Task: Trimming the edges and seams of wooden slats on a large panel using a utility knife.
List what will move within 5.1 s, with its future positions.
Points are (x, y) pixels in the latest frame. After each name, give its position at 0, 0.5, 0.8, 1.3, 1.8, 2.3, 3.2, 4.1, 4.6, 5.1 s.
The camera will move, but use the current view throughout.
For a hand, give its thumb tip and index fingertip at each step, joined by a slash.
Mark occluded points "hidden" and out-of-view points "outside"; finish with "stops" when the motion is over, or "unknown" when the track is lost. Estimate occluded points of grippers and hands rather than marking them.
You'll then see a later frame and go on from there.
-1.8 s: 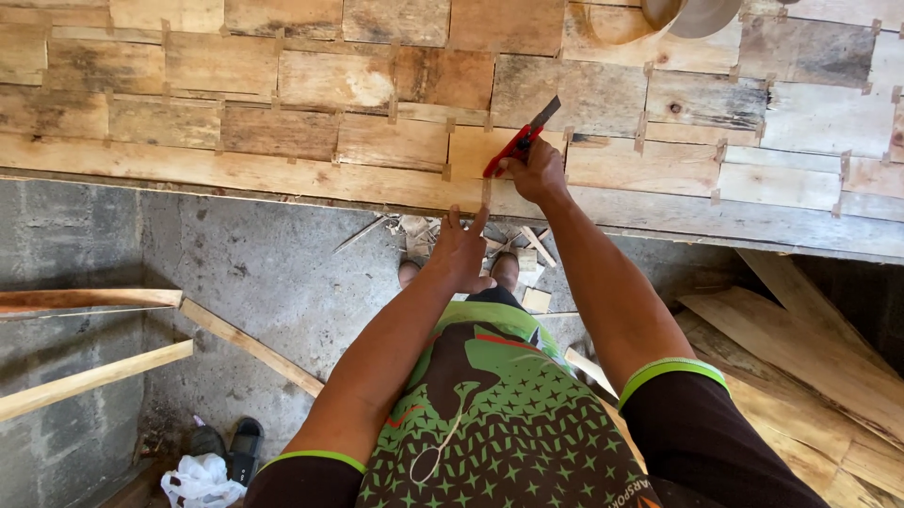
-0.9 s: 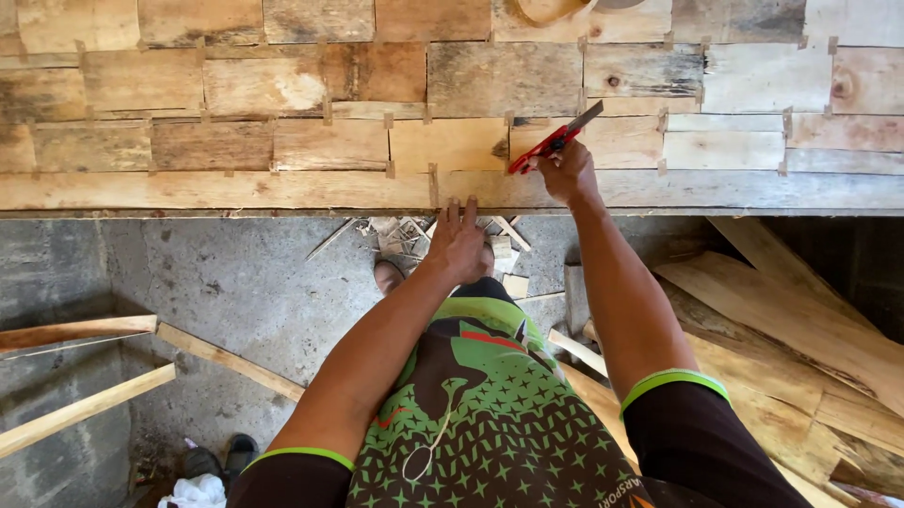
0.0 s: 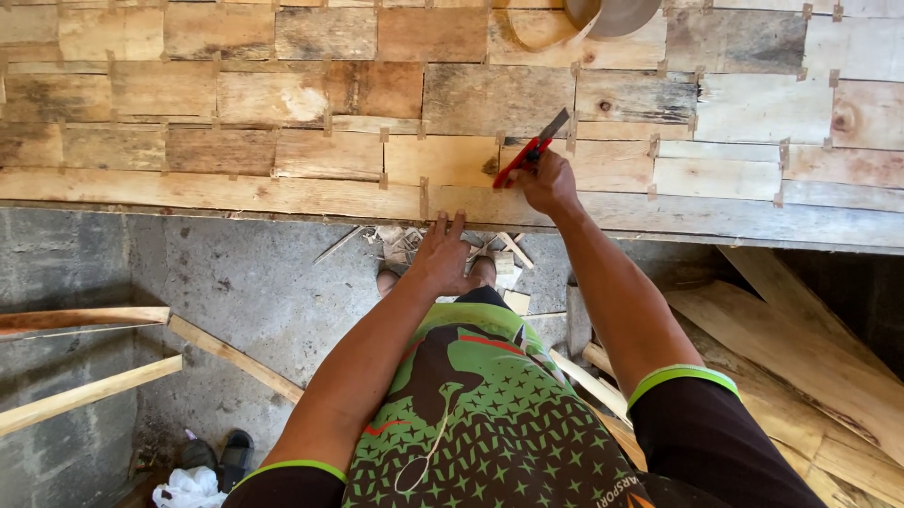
red utility knife: (531, 150) (541, 112) (547, 103) (529, 124) (525, 129) (519, 131) (505, 66) (448, 81) (416, 102) (443, 48)
left hand: (477, 286)/(454, 259) (479, 282)/(455, 261) (477, 282)/(455, 259) (479, 234)/(476, 202) (476, 227)/(477, 193) (473, 225)/(471, 195) (461, 228)/(462, 193) (412, 207)/(408, 169) (393, 215)/(391, 176) (395, 108)/(383, 67)
right hand: (510, 176)/(521, 169) (519, 131)/(529, 127) (521, 128)/(536, 122) (504, 149)/(518, 143) (507, 141)/(519, 138) (500, 142)/(514, 136) (481, 80)/(495, 77) (432, 97)/(440, 93) (408, 129)/(415, 123) (420, 73)/(426, 70)

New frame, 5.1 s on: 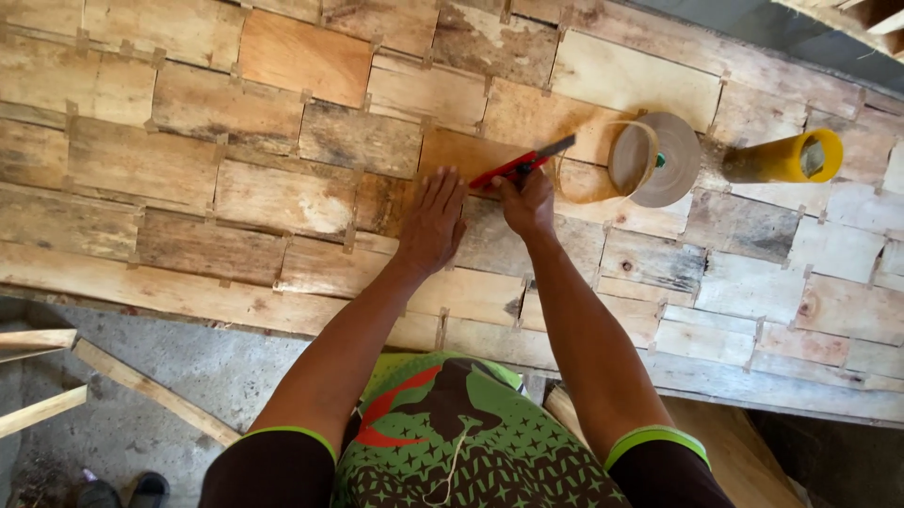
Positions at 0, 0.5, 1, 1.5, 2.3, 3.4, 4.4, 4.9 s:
red utility knife: (523, 164) (534, 122) (526, 114) (547, 84) (559, 180) stops
left hand: (467, 222)/(463, 179) (481, 190)/(474, 138) (477, 189)/(472, 134) (473, 191)/(481, 103) (475, 188)/(488, 119) (512, 124)/(485, 56) (529, 118)/(523, 39) (535, 107)/(539, 43)
right hand: (492, 182)/(498, 179) (507, 128)/(515, 127) (500, 126)/(506, 124) (514, 92)/(526, 89) (527, 177)/(536, 173) (526, 174)/(534, 176) stops

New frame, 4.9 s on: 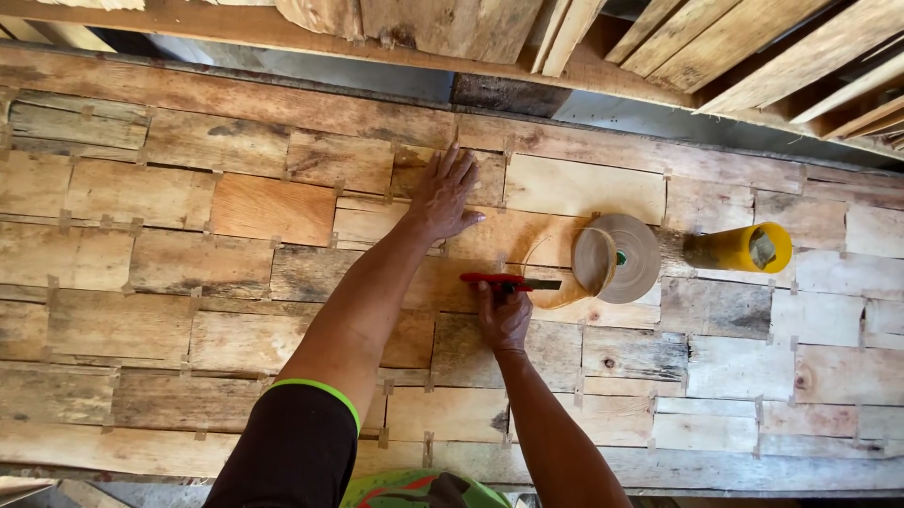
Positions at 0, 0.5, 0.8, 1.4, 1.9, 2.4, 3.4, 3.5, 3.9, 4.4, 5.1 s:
red utility knife: (510, 282) (511, 281) (510, 283) (509, 282) (504, 277) (556, 393) (671, 303) (668, 300) (664, 305) (670, 303) (724, 323)
left hand: (484, 218)/(477, 163) (487, 219)/(474, 156) (432, 253)/(435, 236) (419, 244)/(391, 200) (391, 267)/(353, 218) (434, 338)/(394, 284) (560, 424)/(547, 373) (554, 431)/(546, 386) (546, 420)/(542, 395) (553, 406)/(544, 397) (587, 434)/(568, 389)
right hand: (481, 281)/(489, 284) (481, 281)/(481, 279) (481, 283)/(490, 285) (479, 282)/(478, 279) (481, 284)/(483, 280) (530, 396)/(531, 385) (645, 312)/(649, 310) (644, 311)/(649, 308) (642, 316)/(646, 312) (645, 316)/(648, 313) (693, 328)/(691, 327)

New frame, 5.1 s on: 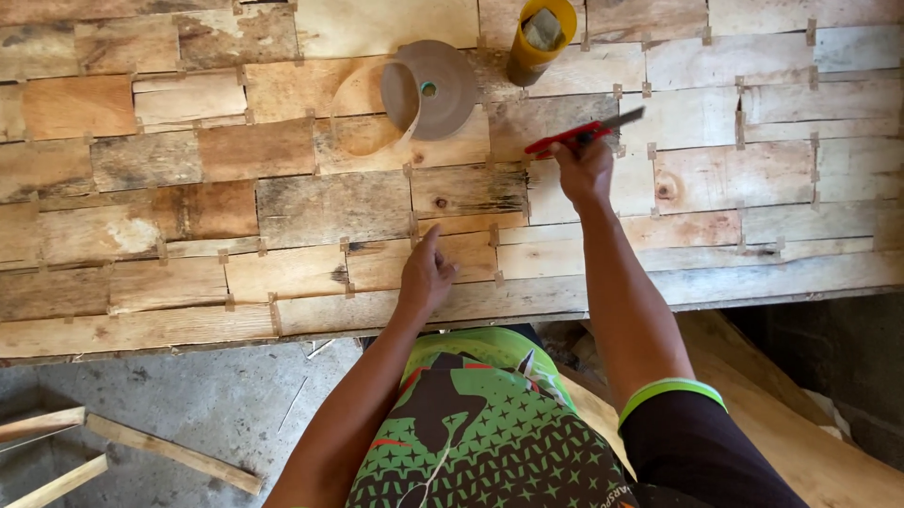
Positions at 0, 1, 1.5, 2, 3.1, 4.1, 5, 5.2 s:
red utility knife: (583, 133) (544, 215) (548, 197) (552, 237) (542, 274) (674, 267) (635, 282) (639, 281)
left hand: (457, 266)/(438, 228) (507, 273)/(476, 209) (479, 288)/(467, 244) (461, 305)/(455, 263) (437, 333)/(422, 286) (516, 338)/(521, 285) (562, 336)/(583, 293) (560, 337)/(583, 293)
right hand: (552, 145)/(554, 145) (530, 226)/(528, 226) (527, 215)/(526, 216) (535, 258)/(540, 257) (518, 278)/(526, 275) (654, 266)/(661, 271) (611, 286)/(617, 296) (615, 283)/(621, 286)

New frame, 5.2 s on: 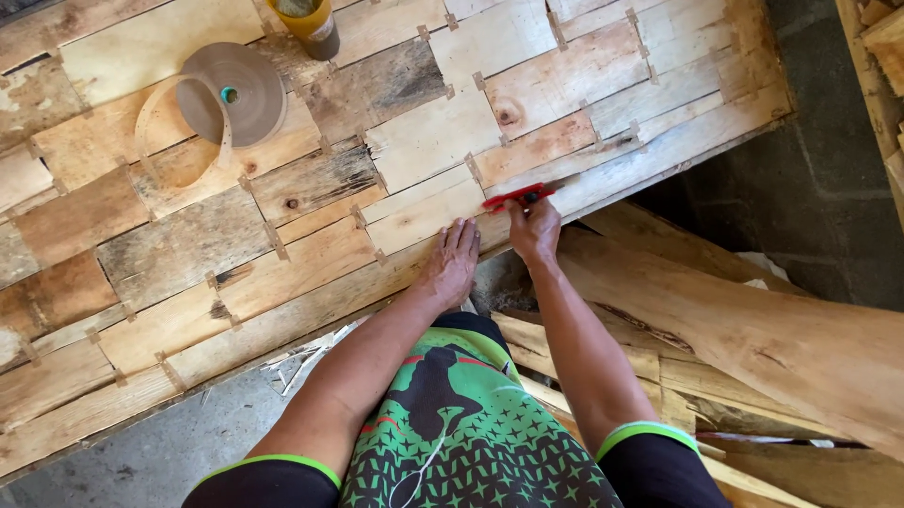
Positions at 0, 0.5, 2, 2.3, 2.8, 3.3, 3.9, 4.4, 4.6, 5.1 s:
red utility knife: (528, 193) (536, 201) (533, 195) (532, 180) (530, 152) (507, 145) (517, 147) (524, 160) (523, 137) (564, 138)
left hand: (468, 283)/(474, 230) (474, 284)/(474, 231) (472, 288)/(478, 229) (471, 291)/(478, 229) (476, 289)/(480, 228) (471, 280)/(482, 228) (473, 283)/(481, 229) (478, 291)/(484, 226) (482, 291)/(489, 225) (495, 283)/(511, 222)
right hand: (505, 205)/(514, 205) (519, 201)/(523, 200) (515, 197)/(525, 193) (515, 180)/(521, 182) (504, 158)/(512, 156) (486, 156)/(493, 153) (489, 158)/(499, 157) (513, 158)/(512, 157) (504, 148)/(512, 146) (538, 143)/(543, 143)

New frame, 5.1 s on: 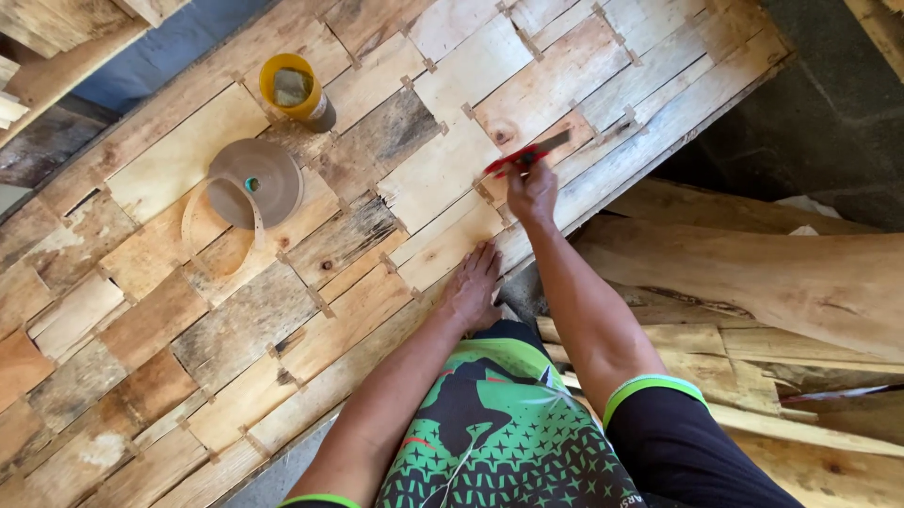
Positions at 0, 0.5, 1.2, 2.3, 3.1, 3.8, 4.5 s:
red utility knife: (525, 155) (486, 216) (483, 211) (482, 206) (477, 260) (518, 284) (667, 139)
left hand: (499, 312)/(499, 249) (473, 170)/(480, 169) (473, 162)/(481, 164) (482, 154)/(485, 161) (485, 155)/(440, 130) (466, 274)/(451, 234) (515, 236)/(516, 201)
right hand: (502, 168)/(507, 166) (484, 233)/(486, 228) (479, 225)/(489, 226) (476, 217)/(483, 220) (475, 275)/(483, 273) (499, 293)/(502, 284) (640, 136)/(650, 133)

